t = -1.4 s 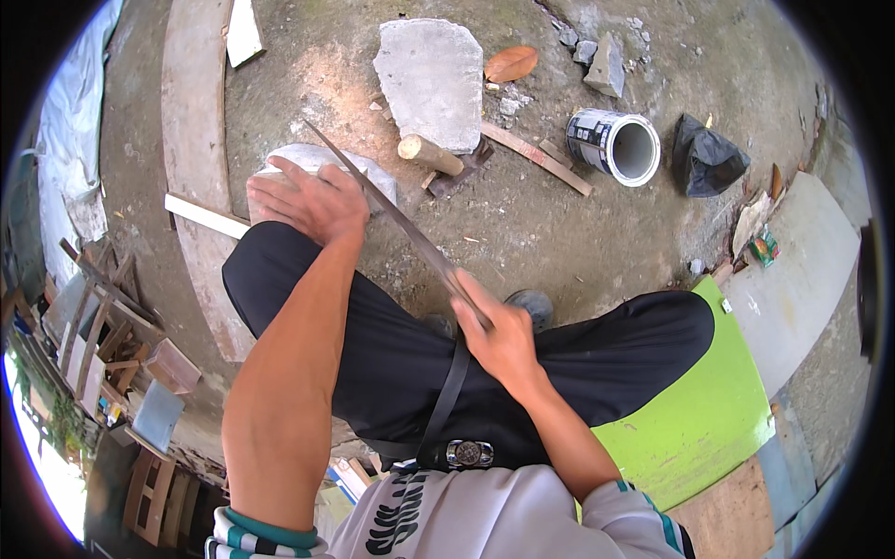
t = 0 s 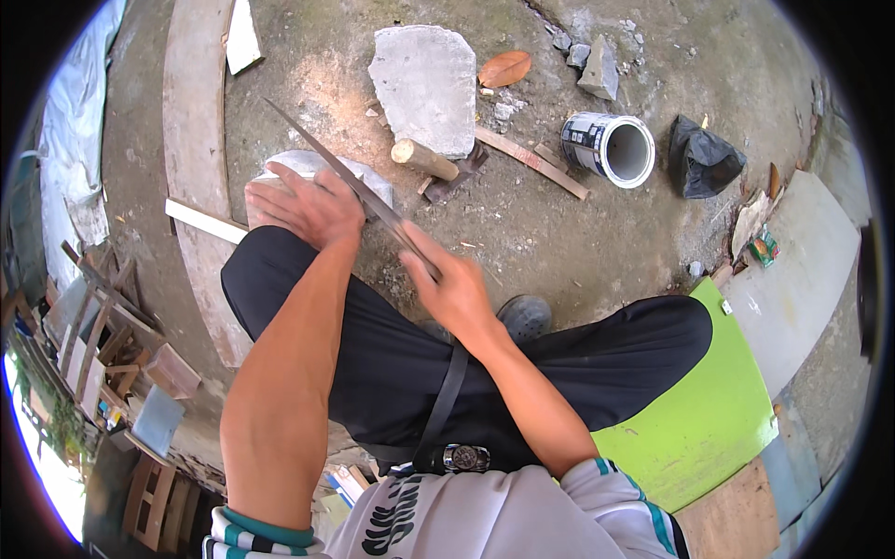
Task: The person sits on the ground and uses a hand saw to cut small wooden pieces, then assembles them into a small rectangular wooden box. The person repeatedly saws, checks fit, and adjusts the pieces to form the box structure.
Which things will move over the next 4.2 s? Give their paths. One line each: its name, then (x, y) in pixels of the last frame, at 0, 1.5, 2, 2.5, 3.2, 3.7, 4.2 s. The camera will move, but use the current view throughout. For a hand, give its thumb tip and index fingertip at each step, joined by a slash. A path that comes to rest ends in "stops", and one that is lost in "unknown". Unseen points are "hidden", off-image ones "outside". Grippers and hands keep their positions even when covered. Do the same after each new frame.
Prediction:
hand saw with wooden handle: (364, 190) (399, 228) (360, 185) (352, 180) (380, 207) (382, 200) (367, 192)
right hand: (412, 264)/(415, 230) (440, 287)/(444, 255) (416, 261)/(419, 229) (402, 256)/(405, 223) (425, 273)/(429, 241) (435, 268)/(440, 239) (416, 262)/(421, 233)

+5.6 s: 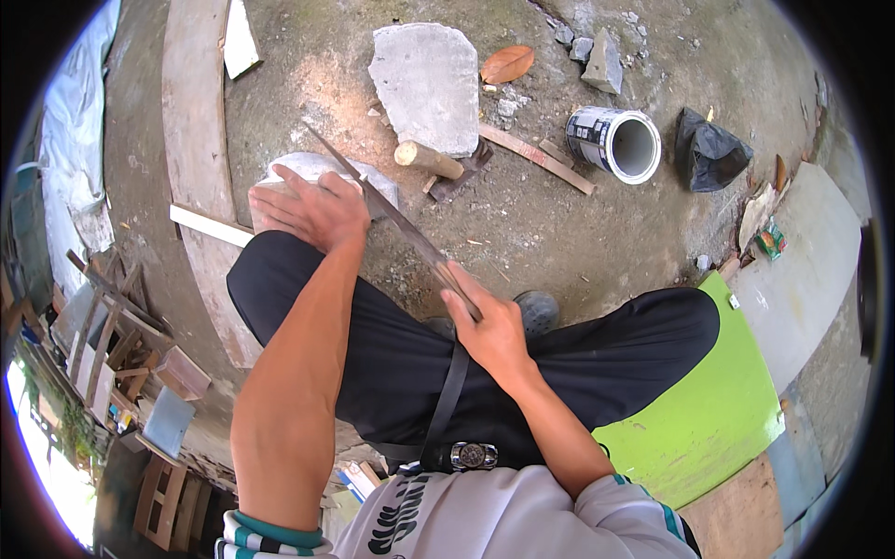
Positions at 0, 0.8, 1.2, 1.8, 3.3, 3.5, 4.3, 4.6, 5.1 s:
hand saw with wooden handle: (400, 221) (388, 211) (390, 211) (383, 197) (481, 297) (485, 318) (406, 456) (413, 391) (417, 244)
small rectangular wooden box: (296, 207) (295, 208) (296, 207) hidden (326, 213) (345, 235) (370, 315) (344, 277) (306, 213)
right hand: (439, 285)/(447, 253) (432, 275)/(437, 245) (431, 274)/(438, 243) (429, 263)/(435, 236) (474, 299)/(483, 271) (482, 315)/(490, 286) (468, 387)/(470, 354) (463, 320)/(474, 270) (442, 269)/(453, 236)

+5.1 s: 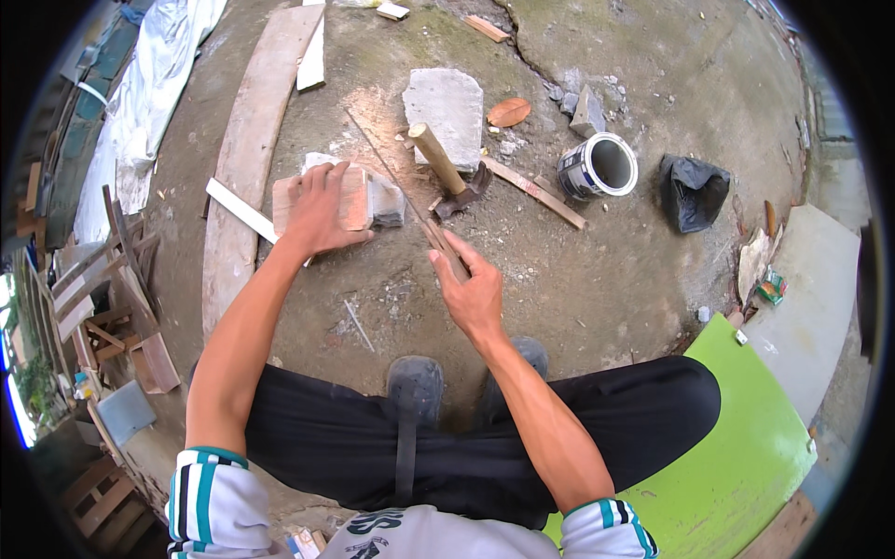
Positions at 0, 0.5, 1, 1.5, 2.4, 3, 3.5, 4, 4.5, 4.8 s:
hand saw with wooden handle: (411, 203) (397, 210) (392, 212) (383, 193) (445, 216) (252, 538) stops
small rectangular wooden box: (323, 203) (318, 208) (319, 209) (321, 209) (349, 169) (322, 231) (386, 217) (387, 218) (381, 267) (396, 265)
left hand: (365, 233)/(344, 162) (366, 236)/(341, 169) (360, 239)/(341, 172) (363, 237)/(343, 170) (366, 226)/(337, 119) (176, 260)/(319, 69) (196, 320)/(260, 57) (228, 153)/(325, 106) (267, 193)/(310, 101) (367, 221)/(339, 110)
right hand: (433, 256)/(447, 233) (422, 249)/(431, 230) (422, 247)/(428, 229) (409, 235)/(418, 221) (458, 269)/(467, 243) (371, 99)/(412, 60) (449, 152)/(473, 28) (422, 208)/(425, 18) (398, 245)/(380, 119) (412, 239)/(383, 125)

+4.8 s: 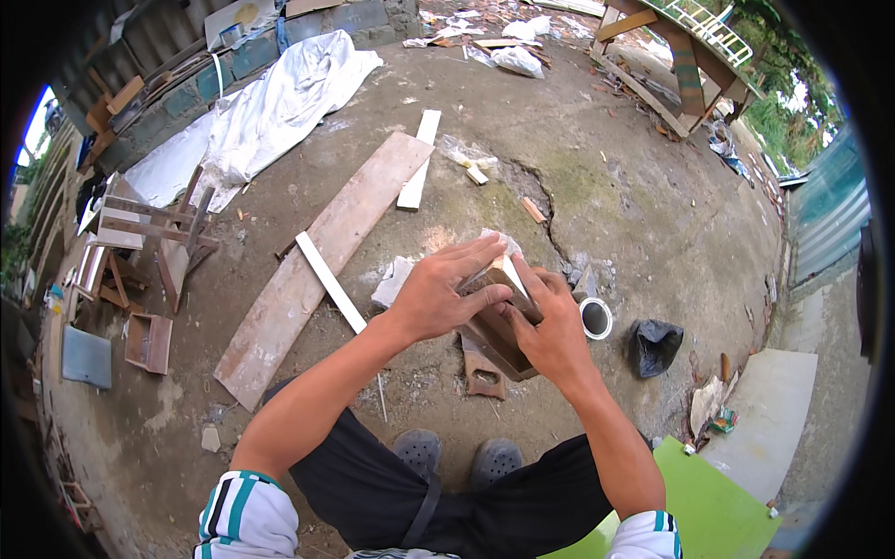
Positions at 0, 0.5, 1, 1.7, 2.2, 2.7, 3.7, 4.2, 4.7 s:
hand saw with wooden handle: (475, 359) (475, 359) (475, 359) (475, 359) (475, 327) (482, 318) (459, 292) (455, 308) (454, 315)
small rectangular wooden box: (499, 316) (483, 319) (478, 318) (431, 287) (398, 296) stops
left hand: (501, 290)/(503, 243) (476, 244)/(485, 252) (420, 202)/(428, 241) (444, 246)/(432, 240) (421, 275)/(408, 259) (428, 307)/(414, 255) stops
right hand: (504, 310)/(514, 257) (488, 308)/(505, 258) (479, 308)/(512, 251) (481, 292)/(493, 280) (455, 394)/(470, 382) (465, 366)/(476, 371) (451, 328)/(450, 354) (458, 348)/(462, 375) (461, 350)/(465, 377)

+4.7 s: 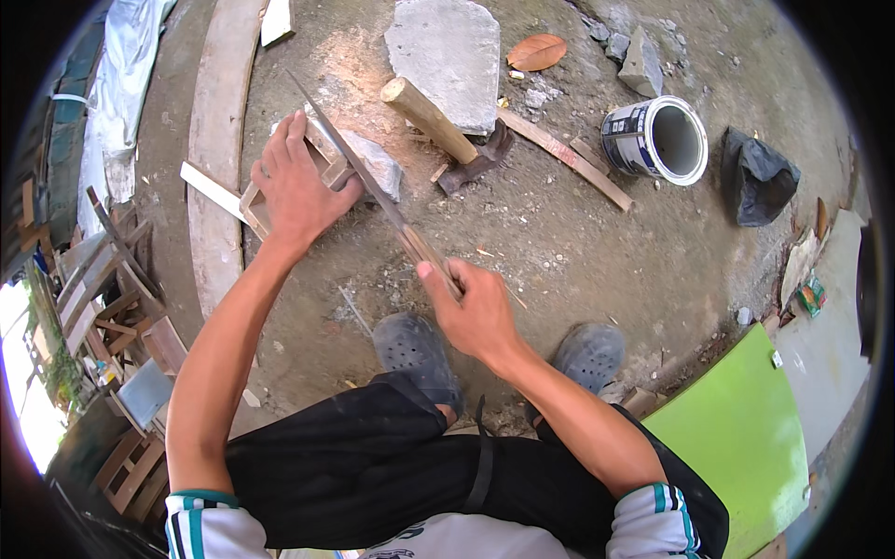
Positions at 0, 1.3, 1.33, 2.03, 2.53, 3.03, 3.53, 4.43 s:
hand saw with wooden handle: (380, 196) (348, 159) (346, 160) (358, 163) (412, 219) (422, 179) (416, 155) (390, 184)
small rectangular wooden box: (296, 186) (297, 190) (296, 192) (301, 185) (304, 183) (305, 186) (319, 189) (315, 188)
left hand: (352, 172)/(298, 111) (360, 187)/(305, 121) (360, 188)/(305, 122) (369, 188)/(311, 120) (367, 190)/(311, 123) (361, 186)/(310, 121) (374, 196)/(328, 124) (346, 154)/(319, 122)
right hand: (416, 257)/(444, 289) (397, 233)/(417, 261) (394, 227)/(414, 257) (396, 223)/(409, 238) (464, 286)/(480, 314) (463, 260)/(471, 238) (458, 239)/(469, 211) (428, 255)/(439, 226)

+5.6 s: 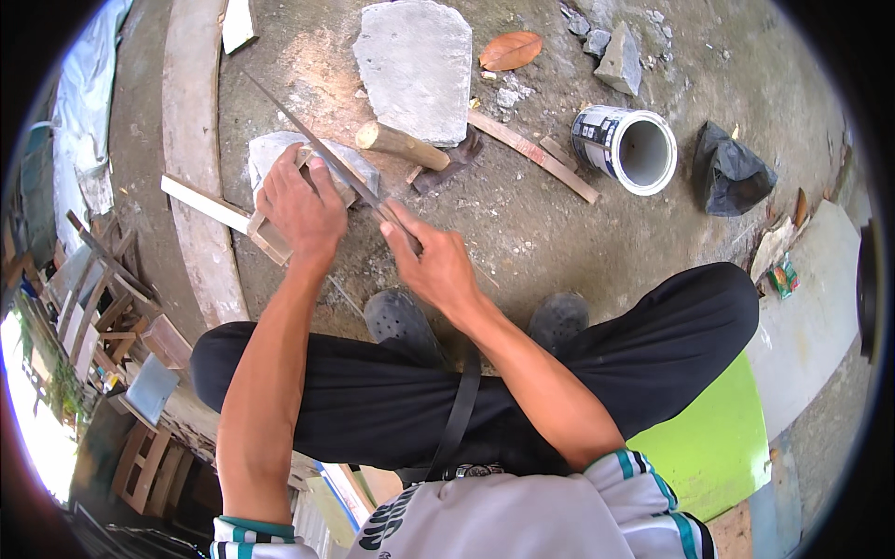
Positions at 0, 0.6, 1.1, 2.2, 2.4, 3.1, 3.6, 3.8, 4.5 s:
hand saw with wooden handle: (344, 172) (370, 203) (348, 176) (373, 201) (364, 187) (373, 201) (347, 176) stops
right hand: (392, 233)/(397, 207) (415, 267)/(424, 238) (400, 246)/(407, 221) (418, 263)/(424, 237) (406, 252)/(413, 226) (419, 269)/(427, 243) (404, 244)/(408, 218) (398, 237)/(405, 210) (402, 249)/(409, 223)

